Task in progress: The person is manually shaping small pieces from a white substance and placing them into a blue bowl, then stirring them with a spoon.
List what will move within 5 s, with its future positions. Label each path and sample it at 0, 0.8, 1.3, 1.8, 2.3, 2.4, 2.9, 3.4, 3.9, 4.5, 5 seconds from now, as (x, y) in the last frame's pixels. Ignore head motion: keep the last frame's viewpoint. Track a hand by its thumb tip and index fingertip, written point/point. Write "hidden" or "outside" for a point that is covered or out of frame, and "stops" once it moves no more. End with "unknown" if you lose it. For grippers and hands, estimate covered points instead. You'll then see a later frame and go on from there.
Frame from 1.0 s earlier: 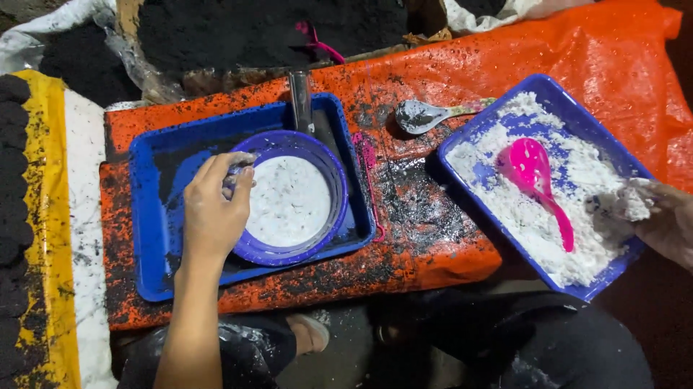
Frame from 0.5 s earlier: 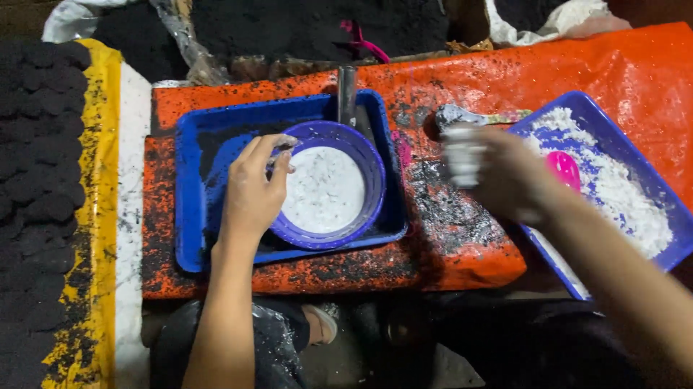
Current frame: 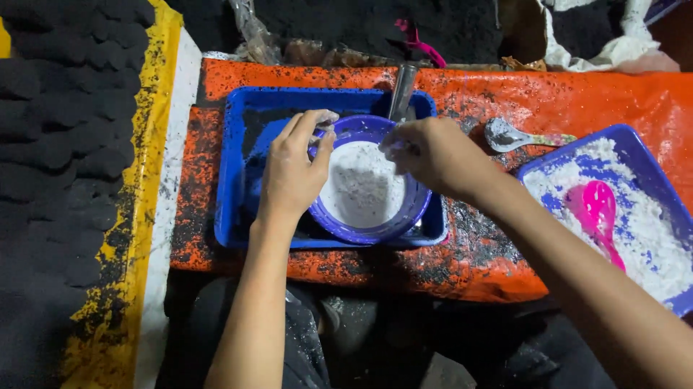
pink plastic spoon: (601, 221) (615, 213) (592, 200) (465, 180) (386, 184) (384, 182) (396, 161) (375, 199) (389, 153) (364, 169) (398, 176)
clump of white powder: (394, 150) (374, 186) (374, 186) hidden hidden hidden hidden hidden hidden hidden hidden
left hand: (331, 133)/(336, 116) (332, 166)/(294, 147) (327, 152)/(306, 151) (316, 152)/(314, 165) (314, 149)/(315, 157) (315, 151)/(314, 156) (315, 151)/(316, 159) (314, 150)/(315, 154) (312, 145)/(317, 157) (309, 141)/(319, 152) (311, 142)/(311, 145)
right hand: (391, 165)/(381, 151) (627, 232)/(637, 236) (602, 208)/(602, 226) (469, 189)/(465, 178) (393, 199)/(397, 184) (393, 194)/(398, 190) (404, 174)/(409, 169) (401, 216)/(389, 203) (408, 169)/(409, 167) (372, 186)/(374, 189) (424, 182)/(410, 166)

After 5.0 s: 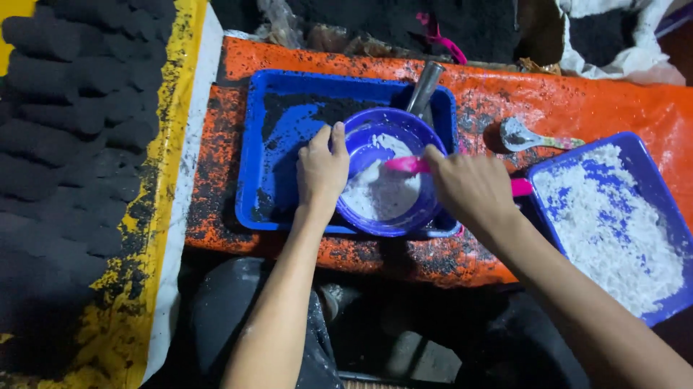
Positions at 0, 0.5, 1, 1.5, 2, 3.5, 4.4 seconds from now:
pink plastic spoon: (417, 166) (414, 157) (407, 177) (399, 188) (381, 209) (435, 208) (398, 195)
left hand: (337, 127)/(332, 131) (345, 133)/(336, 145) (341, 133)/(335, 149) (342, 133)/(336, 147) (343, 135)/(338, 149) (341, 131)/(330, 152) (342, 131)/(335, 144)
right hand: (443, 174)/(429, 157) (425, 170)/(428, 170) (420, 196)/(427, 204) (408, 201)/(413, 210) (403, 226)/(399, 219) (461, 210)/(444, 188) (409, 209)/(402, 211)

